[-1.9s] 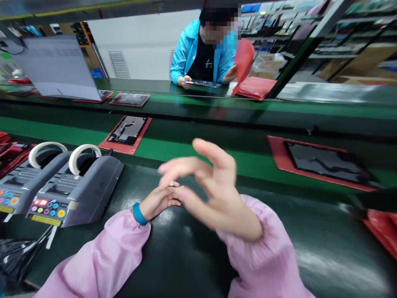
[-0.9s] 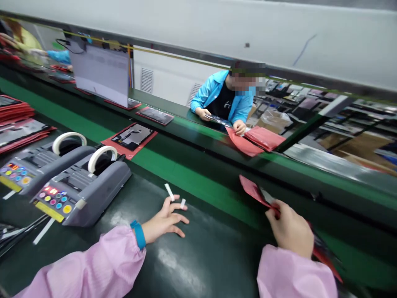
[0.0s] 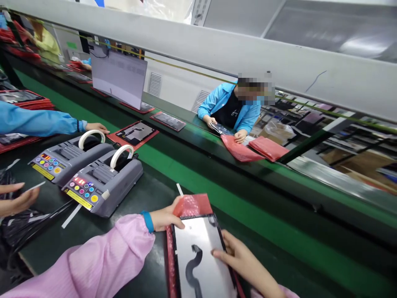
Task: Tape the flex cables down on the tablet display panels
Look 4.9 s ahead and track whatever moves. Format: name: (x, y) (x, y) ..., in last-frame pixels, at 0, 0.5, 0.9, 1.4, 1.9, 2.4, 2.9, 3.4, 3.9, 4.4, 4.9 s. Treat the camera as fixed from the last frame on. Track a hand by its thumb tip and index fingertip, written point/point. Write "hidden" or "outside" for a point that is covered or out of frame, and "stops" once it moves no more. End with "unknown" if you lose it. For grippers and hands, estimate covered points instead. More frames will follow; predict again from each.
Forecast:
tablet display panel with flex cable: (200, 258) (214, 271) (210, 274) stops
red bubble-wrap sleeve: (198, 247) (210, 275) (209, 287) stops
white tape strip: (180, 190) (169, 179) (192, 200) (212, 245) (201, 256) (196, 258) (192, 258) (199, 258) stops
white tape strip: hidden hidden (186, 191) (188, 204) hidden hidden hidden hidden (230, 238) (207, 238) (206, 241)
left hand: (185, 228)/(189, 197) (184, 203)/(176, 184) (182, 212)/(193, 210) (181, 228)/(199, 221) outside outside/(202, 288) (191, 296)/(198, 270) (192, 274)/(196, 269) (205, 251)/(209, 240) (202, 235)/(206, 235) (206, 238)/(205, 235)
right hand: (214, 247)/(211, 233) (231, 247)/(223, 231) (225, 238)/(232, 228) (211, 242)/(212, 248) (199, 255)/(202, 262) (194, 253)/(197, 260) (191, 253)/(197, 246) (204, 253)/(202, 250) (238, 240)/(232, 239) (209, 235)/(209, 241) (209, 235)/(210, 242)

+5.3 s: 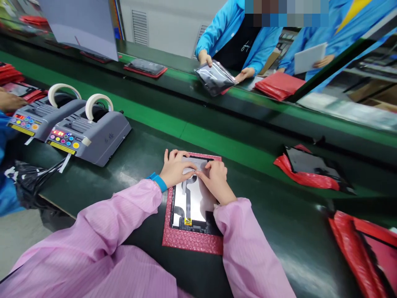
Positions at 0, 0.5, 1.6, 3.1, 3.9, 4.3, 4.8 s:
tablet display panel with flex cable: (195, 195) (193, 193) (108, 96) stops
red bubble-wrap sleeve: (194, 203) (196, 202) (126, 104) stops
tablet display panel with flex cable: (315, 167) (315, 167) (281, 153) (213, 210) (175, 169) (176, 179) (176, 182)
red bubble-wrap sleeve: (307, 174) (307, 174) (265, 152) (169, 185) (176, 188) stops
left hand: (193, 172)/(194, 169) (178, 170)/(177, 155) (178, 153)/(182, 150) (152, 148)/(160, 140) (161, 177)/(166, 161) (154, 175)/(155, 168) (51, 172)/(79, 171)
right hand: (198, 170)/(205, 169) (216, 191)/(217, 192) (257, 149)/(254, 152) (246, 215)/(240, 197) (199, 171)/(197, 164) (190, 180)/(195, 173) (192, 188)/(197, 185)

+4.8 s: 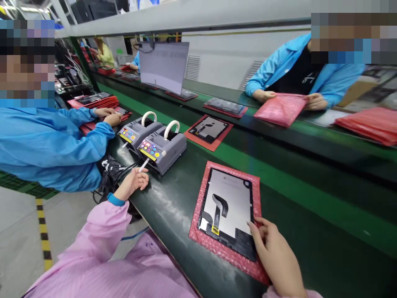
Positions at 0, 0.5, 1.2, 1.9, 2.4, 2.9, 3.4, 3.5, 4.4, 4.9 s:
white tape strip: (144, 165) (110, 139) (265, 200) (228, 199) (218, 194) (216, 195) (215, 199) stops
white tape strip: hidden hidden hidden hidden hidden hidden hidden hidden (242, 182) (230, 188)
left hand: (138, 169)/(148, 173) (125, 142)/(118, 142) (218, 202)/(229, 202) (210, 194)/(221, 193) (211, 192)/(216, 194) (211, 191)/(217, 193) (208, 211)/(217, 206) (208, 210)/(217, 206) (219, 192)/(225, 190) (221, 185)/(226, 184)
right hand: (250, 223)/(254, 222) (251, 223)/(255, 222) (276, 195)/(270, 200) (227, 192)/(232, 202) (214, 192)/(219, 200) (212, 196)/(216, 199) (214, 193)/(219, 182) (216, 188)/(220, 181) (244, 183)/(243, 187) (235, 185)/(234, 195)

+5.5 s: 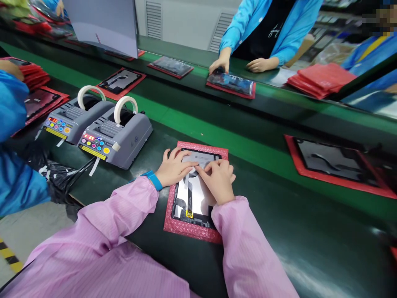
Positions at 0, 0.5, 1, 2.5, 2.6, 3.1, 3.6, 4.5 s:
white tape strip: (196, 167) (206, 168) (199, 167) (199, 166) (200, 166) (196, 167) (196, 167) hidden
right hand: (197, 167)/(205, 174) (211, 163)/(207, 173) (202, 166)/(203, 171) (204, 164)/(204, 167) (205, 164)/(205, 169) (199, 165)/(201, 170) (199, 167)/(202, 173) (201, 166)/(214, 160)

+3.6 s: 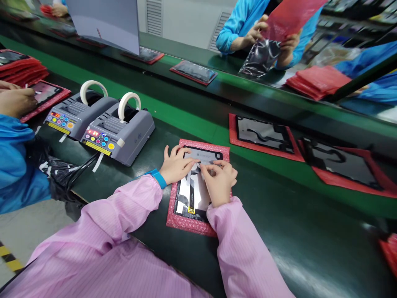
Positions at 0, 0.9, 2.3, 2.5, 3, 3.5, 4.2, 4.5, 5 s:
left hand: (193, 162)/(199, 162) (192, 173)/(200, 166) (184, 170)/(189, 156) (185, 170)/(191, 158) (191, 181)/(196, 172) stops
right hand: (201, 165)/(203, 170) (203, 164)/(216, 157) (219, 180)/(221, 182) (221, 176)/(224, 170) (199, 166)/(195, 166) (200, 169)/(198, 171) (197, 173)/(188, 171) (237, 150)/(234, 148) (204, 171)/(202, 171)

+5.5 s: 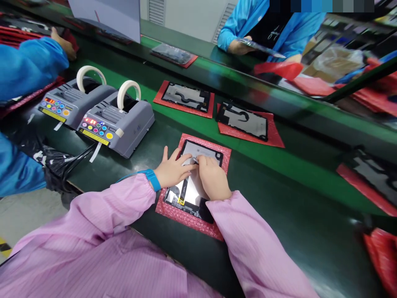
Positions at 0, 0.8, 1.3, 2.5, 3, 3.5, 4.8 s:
display panel on red sleeve: (246, 123) (246, 123) (246, 123) (246, 123) (246, 123) (246, 123) (375, 46)
left hand: (190, 173)/(198, 166) (186, 161)/(191, 156) (177, 153)/(184, 150) (175, 179)/(183, 176) (127, 169)/(135, 162) (136, 174)/(134, 169) unknown
right hand: (199, 164)/(194, 163) (215, 159)/(207, 158) (207, 166)/(204, 159) (178, 184)/(172, 181) (198, 130)/(196, 126) unknown

